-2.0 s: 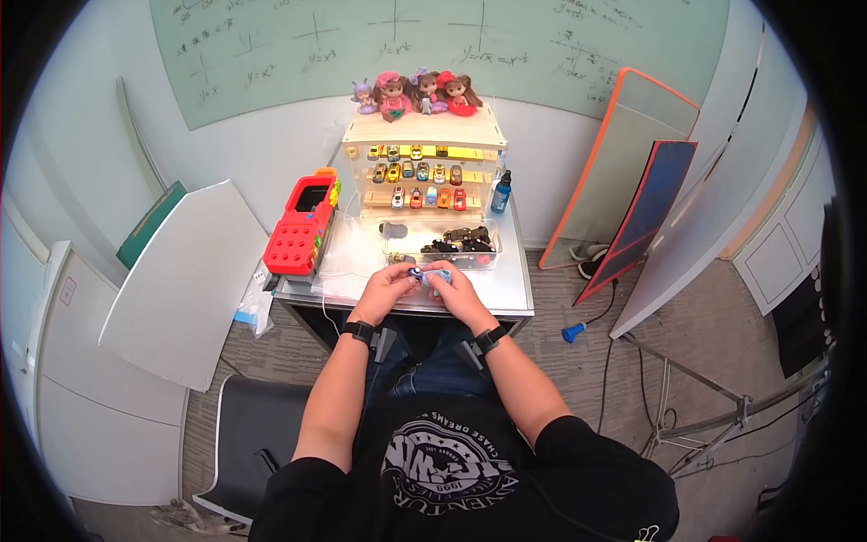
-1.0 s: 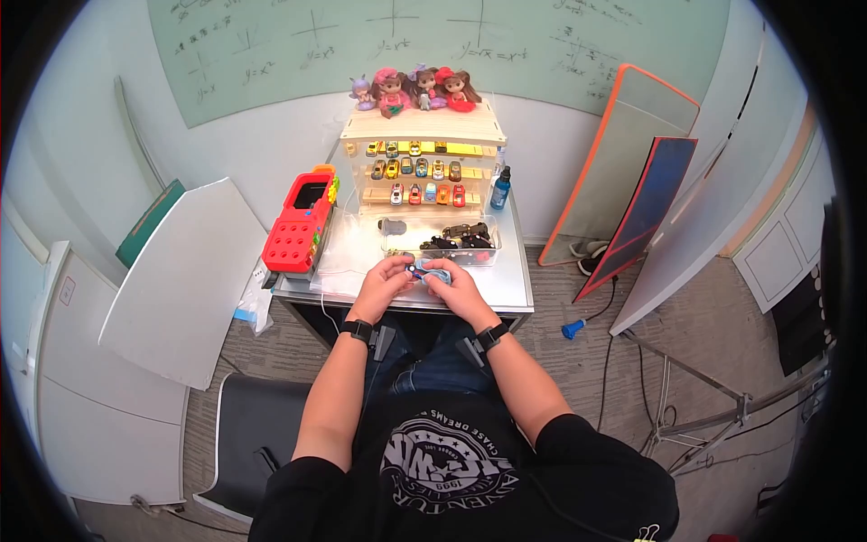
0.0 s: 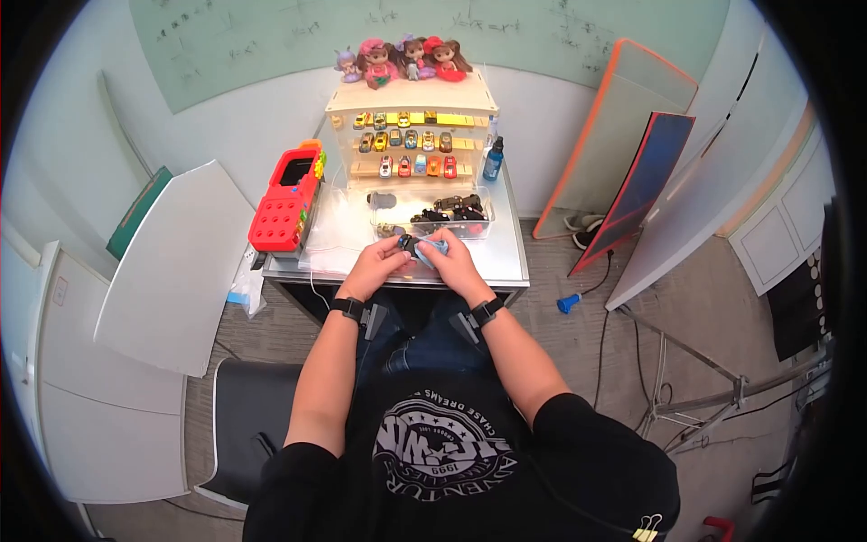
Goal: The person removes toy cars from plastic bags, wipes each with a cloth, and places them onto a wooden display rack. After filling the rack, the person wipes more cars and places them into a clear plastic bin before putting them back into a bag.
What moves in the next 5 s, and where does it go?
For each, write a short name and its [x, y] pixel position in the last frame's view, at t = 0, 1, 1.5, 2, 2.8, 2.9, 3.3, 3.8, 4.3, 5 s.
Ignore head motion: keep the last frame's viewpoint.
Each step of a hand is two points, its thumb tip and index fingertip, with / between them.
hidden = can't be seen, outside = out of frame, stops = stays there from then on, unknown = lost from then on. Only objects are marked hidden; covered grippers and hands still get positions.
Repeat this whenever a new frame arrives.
light blue cloth: [432, 249] [425, 254] [430, 251] [427, 244] [435, 247] [435, 248] [424, 257] [457, 254] [462, 242] [460, 240]
blue toy car: [409, 245] [406, 248] [411, 254] [412, 250] [413, 254] [413, 255] [390, 215] [438, 122] hidden hidden
left hand: [407, 254]/[412, 241] [398, 244]/[405, 237] [416, 259]/[413, 246] [403, 241]/[411, 255] [407, 241]/[412, 265] [406, 242]/[411, 265] [382, 214]/[387, 221] [441, 126]/[431, 129] [465, 107]/[457, 100] [476, 110]/[469, 104]
right hand: [419, 247]/[426, 245] [422, 239]/[423, 246] [425, 239]/[426, 242] [424, 245]/[421, 226] [427, 241]/[430, 239] [426, 242]/[429, 240] [415, 264]/[421, 232] [456, 259]/[462, 240] [464, 253]/[469, 233] [467, 250]/[473, 231]

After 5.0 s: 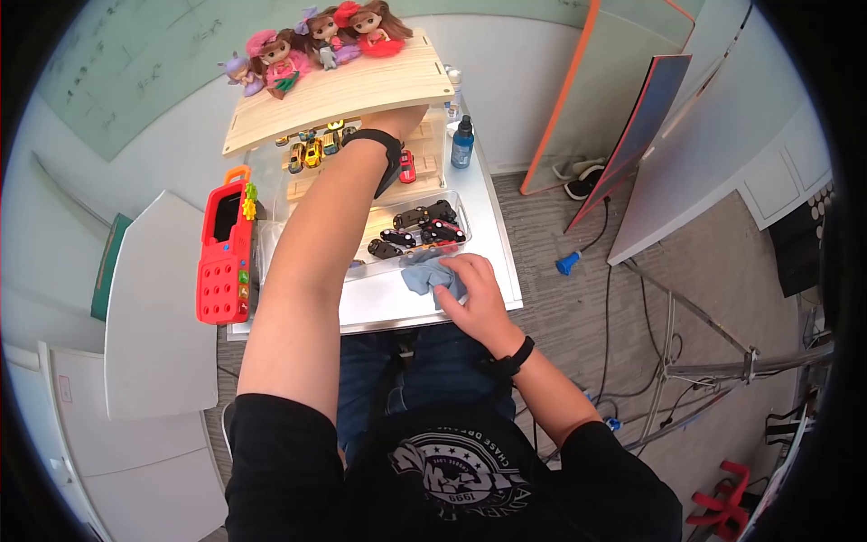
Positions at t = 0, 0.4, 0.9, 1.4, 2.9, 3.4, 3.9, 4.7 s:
light blue cloth: [429, 278] [426, 275] [380, 296] [395, 297] [402, 301] [401, 294] [405, 296] [409, 297]
yellow and purple toy car: hidden hidden hidden [358, 270] [382, 301] [381, 291] [383, 291] [390, 275]
left hand: [428, 85]/[418, 77] [426, 107]/[410, 97] [340, 259]/[344, 249] [359, 275]/[351, 262] [387, 307]/[384, 289] [379, 295]/[374, 281] [385, 298]/[377, 284] [386, 282]/[384, 273]
right hand: [440, 289]/[444, 263] [438, 290]/[443, 263] [399, 311]/[388, 294] [407, 289]/[403, 276] [398, 310]/[390, 290] [397, 305]/[392, 281] [399, 301]/[401, 283] [414, 284]/[409, 262]

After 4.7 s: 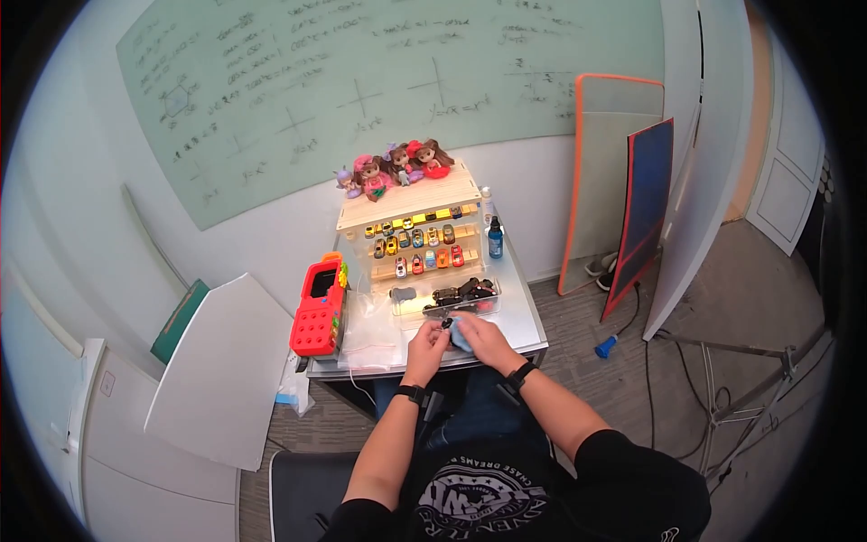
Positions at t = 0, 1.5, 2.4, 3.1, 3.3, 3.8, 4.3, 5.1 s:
yellow and purple toy car: [446, 324] [454, 322] [450, 351] [382, 271] [385, 267] stops
dark olive toy car: [445, 298] [445, 298] [445, 298] [445, 298] [445, 298] [445, 298] [452, 292] [397, 294]
left hand: [442, 329]/[441, 325] [452, 336]/[448, 330] [456, 355]/[451, 342] [385, 279]/[374, 276] [387, 274]/[374, 272] [394, 271]/[385, 269] [453, 302]/[447, 301] [456, 322]/[451, 320]
right hand: [463, 322]/[459, 311] [467, 315]/[463, 305] [462, 323]/[461, 316] [462, 328]/[462, 323] [463, 329]/[462, 323] [462, 331]/[462, 325] [460, 332]/[460, 325] [457, 334]/[457, 330]

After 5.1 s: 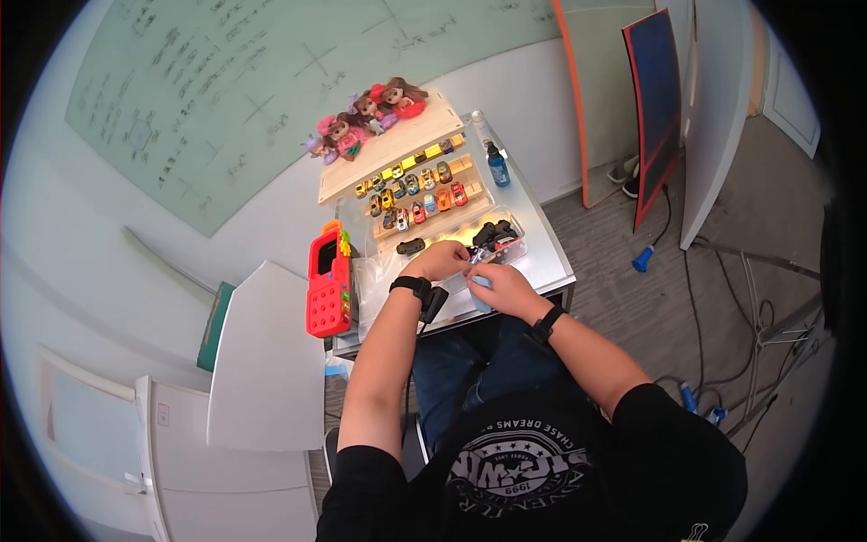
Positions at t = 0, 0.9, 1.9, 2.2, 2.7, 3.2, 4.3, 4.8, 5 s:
pink toy car: hidden [452, 264] [459, 288] [465, 288] [461, 291] [459, 291] [459, 294] [458, 296] [464, 289]
left hand: [470, 269]/[465, 267] [454, 269]/[455, 258] [471, 294]/[461, 284] [470, 294]/[462, 286] [465, 296]/[457, 289] stops

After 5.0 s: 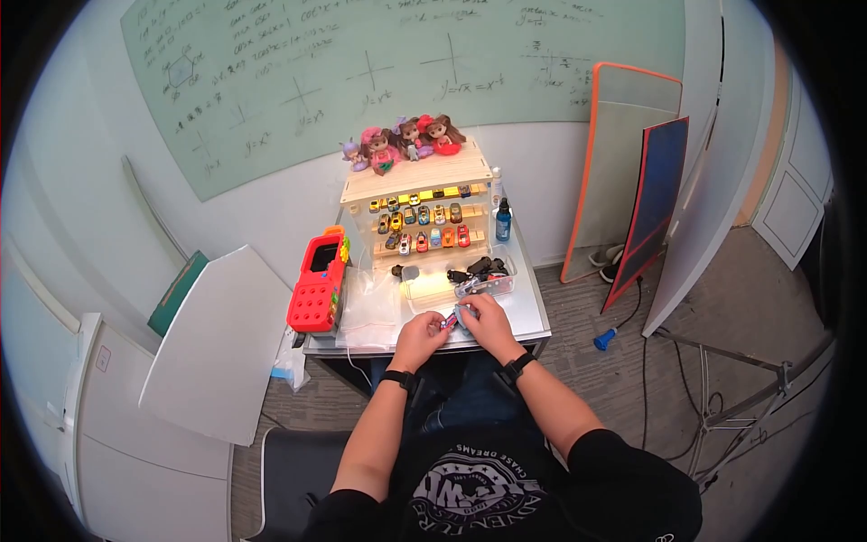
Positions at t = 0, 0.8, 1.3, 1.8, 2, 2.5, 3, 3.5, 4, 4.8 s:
right hand: [461, 314]/[460, 305] [454, 327]/[451, 318] [460, 314]/[460, 307] [462, 310]/[465, 300] [462, 311]/[464, 301] [461, 311]/[465, 302] [458, 315]/[459, 305] [452, 328]/[448, 318] [452, 331]/[446, 319] [463, 313]/[462, 305]

